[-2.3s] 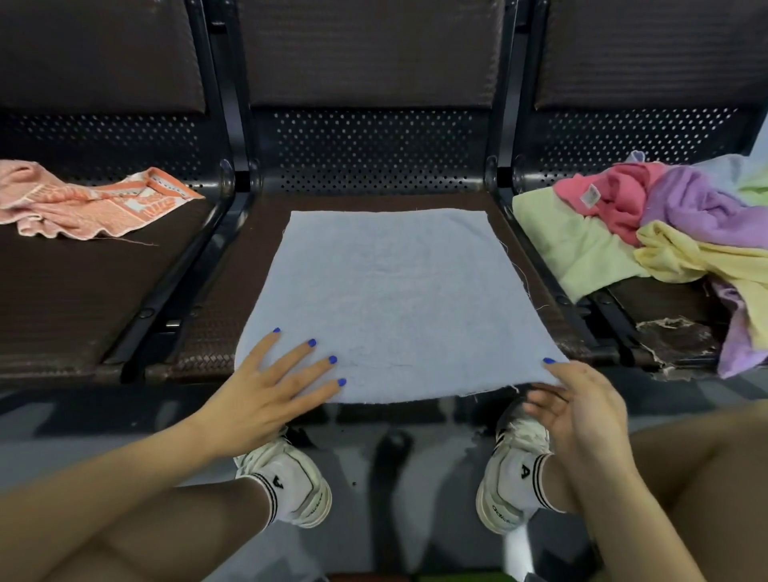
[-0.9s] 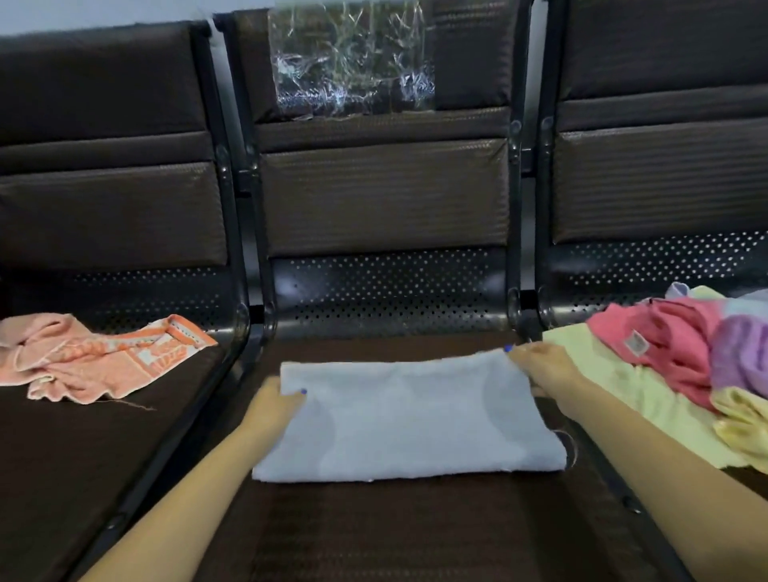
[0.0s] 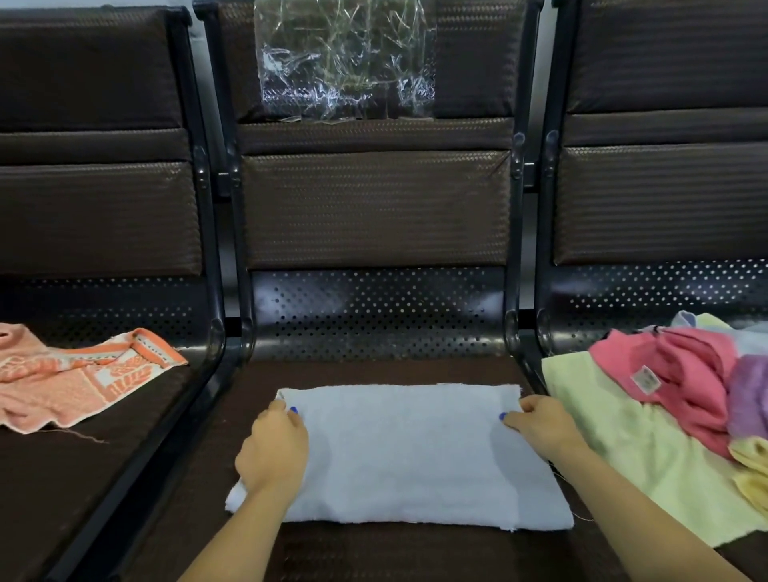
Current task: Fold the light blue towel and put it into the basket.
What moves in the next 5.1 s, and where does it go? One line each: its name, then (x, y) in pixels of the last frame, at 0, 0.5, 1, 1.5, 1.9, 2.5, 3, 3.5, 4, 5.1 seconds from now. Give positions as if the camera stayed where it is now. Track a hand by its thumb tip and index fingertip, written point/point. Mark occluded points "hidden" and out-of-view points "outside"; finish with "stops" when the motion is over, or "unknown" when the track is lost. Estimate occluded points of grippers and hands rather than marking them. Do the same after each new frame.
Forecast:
light blue towel: (402, 454) (396, 454) (390, 455) (391, 454) (398, 454) (396, 455) (399, 458) stops
left hand: (284, 410)/(284, 418) (258, 419)/(248, 445) (252, 451)/(240, 427) (254, 420)/(252, 404) (253, 415)/(264, 400) (260, 430)/(268, 406) (300, 459)/(295, 424) (348, 527)/(346, 472) (243, 493)/(237, 495) (273, 489)/(260, 481)
right hand: (504, 420)/(533, 417) (493, 438)/(516, 450) (534, 473)/(540, 470) (496, 422)/(510, 426) (526, 416)/(524, 422) (505, 417)/(509, 370) (454, 535)/(423, 476) (504, 479)/(544, 451) (509, 461)/(543, 480) (519, 488)/(522, 482)

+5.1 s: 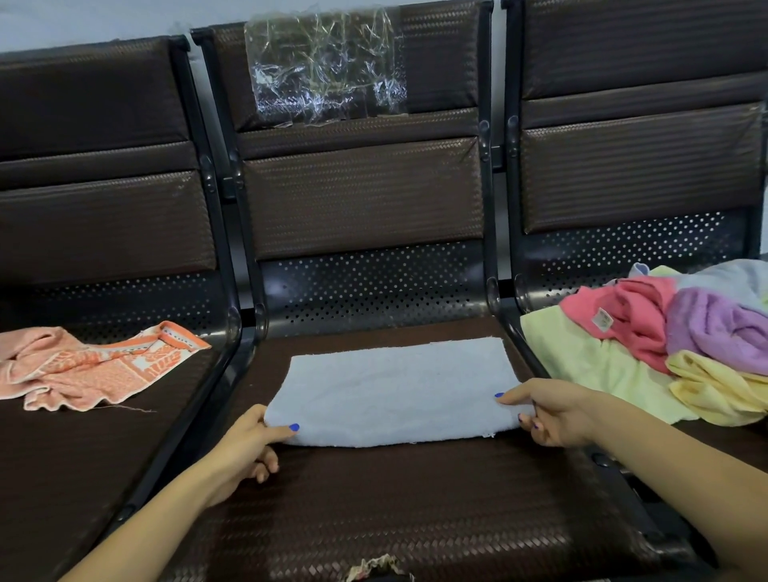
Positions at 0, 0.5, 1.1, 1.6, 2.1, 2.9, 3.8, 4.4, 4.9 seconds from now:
light blue towel: (396, 395) (397, 395) (398, 393) (401, 404) (430, 454) stops
left hand: (299, 425)/(288, 422) (294, 441)/(296, 410) (296, 425)/(284, 429) (292, 435)/(272, 411) (304, 512)/(298, 513) (433, 566)/(427, 479) (432, 500)/(447, 455) (355, 519)/(368, 456) (338, 530)/(352, 458)
right hand: (497, 408)/(500, 405) (503, 406)/(505, 407) (501, 410)/(506, 408) (520, 431)/(529, 422) (576, 477)/(590, 459) (476, 547)/(446, 485) (507, 455)/(504, 407) (560, 438)/(551, 403) (534, 428)/(538, 431)

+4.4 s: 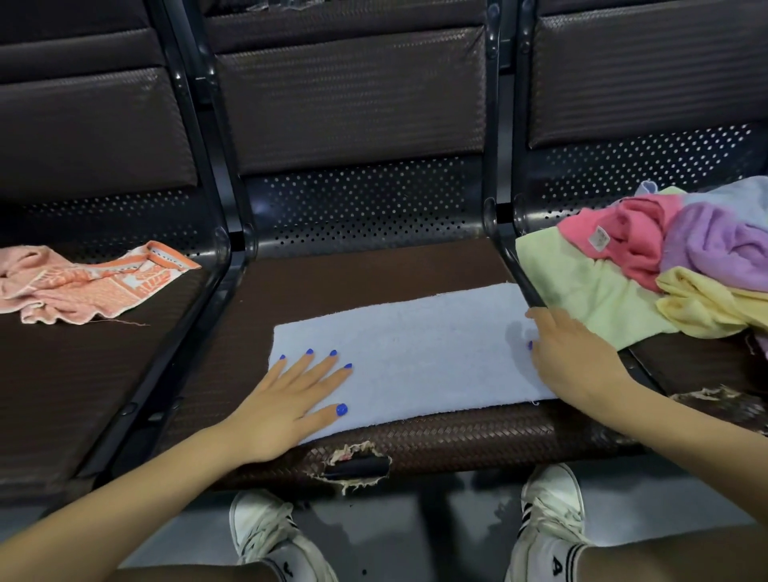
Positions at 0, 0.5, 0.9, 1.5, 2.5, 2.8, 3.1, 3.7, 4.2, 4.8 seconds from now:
light blue towel: (408, 358) (408, 358) (371, 359) (332, 361) (332, 370) (333, 372) (334, 372) (330, 371) stops
left hand: (338, 411)/(354, 362) (320, 418)/(338, 363) (275, 351)/(280, 331) (289, 330)/(281, 351) (296, 326)/(272, 331) (297, 335)/(275, 346) (292, 330)/(286, 325) (280, 329)/(267, 341) (275, 356)/(264, 351) (278, 352)/(266, 354)
right hand: (541, 349)/(536, 317) (516, 338)/(520, 341) (420, 264)/(420, 271) (244, 404)/(259, 389) (376, 388)/(361, 387) (388, 358)/(376, 343) (388, 334)/(381, 319) (382, 368)/(378, 335) (378, 376)/(367, 345) (377, 415)/(328, 389)

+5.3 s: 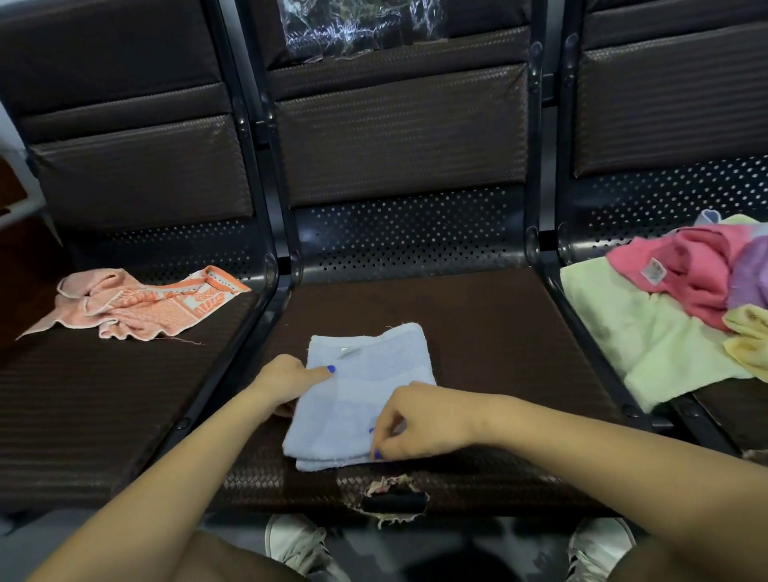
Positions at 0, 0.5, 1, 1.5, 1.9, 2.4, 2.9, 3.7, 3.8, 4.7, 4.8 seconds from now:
light blue towel: (362, 394) (369, 390) (371, 394) (372, 395) (372, 394) (377, 397) (375, 397) (373, 326) (377, 311) (436, 404) (437, 408)
left hand: (332, 365)/(308, 385) (343, 339)/(342, 330) (336, 389)/(346, 362) (329, 366)/(326, 348) (311, 376)/(314, 333) (316, 362)/(298, 333) (316, 339)/(312, 394) (347, 326)/(336, 297) (348, 309)/(328, 282) (386, 464)/(361, 355) (398, 464)/(351, 360)
right hand: (377, 448)/(374, 455) (370, 423)/(359, 418) (356, 464)/(340, 394) (327, 444)/(318, 424) (334, 463)/(295, 437) (340, 471)/(305, 428) (346, 394)/(326, 399) (422, 338)/(401, 312) (423, 316)/(404, 289) (500, 422)/(490, 378) (490, 432)/(485, 398)

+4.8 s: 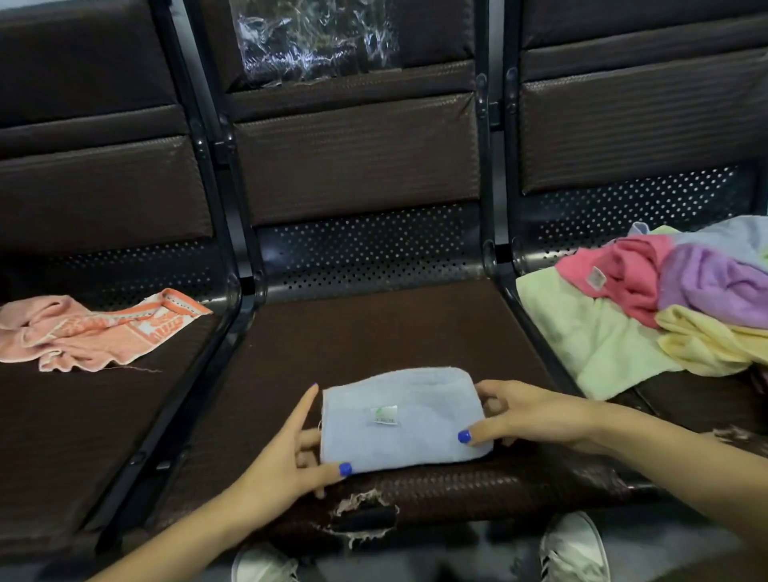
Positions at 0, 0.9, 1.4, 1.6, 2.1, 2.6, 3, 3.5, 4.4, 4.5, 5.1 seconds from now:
light blue towel: (403, 420) (401, 439) (399, 430) (400, 428) (408, 429) (409, 424) (408, 423) (416, 412) (400, 419) (401, 415) (424, 441)
left hand: (365, 479)/(317, 378) (339, 500)/(367, 416) (363, 438)/(342, 415) (358, 394)/(355, 375) (338, 446)/(356, 371) (350, 476)/(366, 425) (372, 412)/(350, 434) (396, 462)/(394, 401) (352, 386)/(369, 351) (359, 388)/(379, 322) (414, 434)/(396, 398)
right hand: (454, 440)/(450, 407) (472, 432)/(431, 422) (432, 394)/(411, 389) (439, 396)/(412, 388) (489, 419)/(464, 400) (447, 395)/(425, 380) (432, 380)/(425, 382) (433, 380)/(431, 382) (414, 387)/(438, 380) (425, 391)/(425, 383) (453, 460)/(410, 377)

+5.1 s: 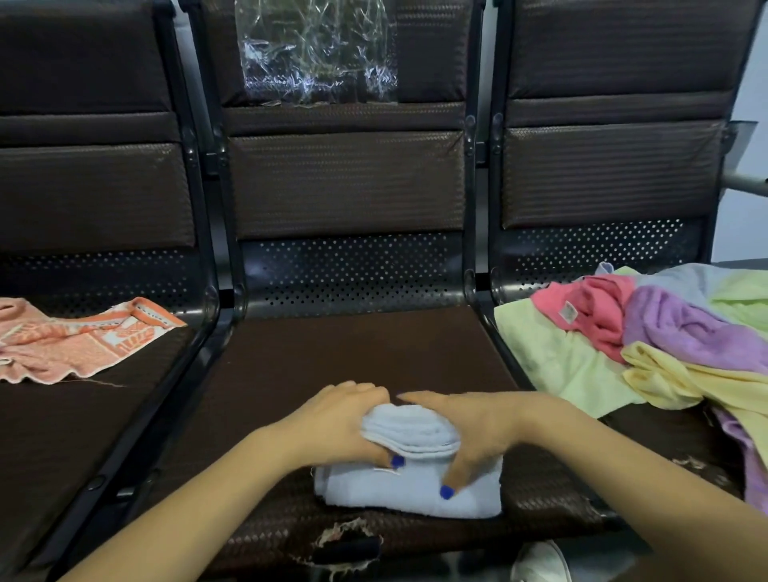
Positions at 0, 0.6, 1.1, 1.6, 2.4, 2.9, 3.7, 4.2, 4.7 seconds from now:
light blue towel: (410, 466) (636, 362) outside outside outside outside outside outside outside
left hand: (402, 459)/(383, 422) (463, 300)/(460, 279) outside outside outside stops
right hand: (439, 486)/(397, 401) (606, 340)/(599, 331) outside outside outside outside outside outside outside

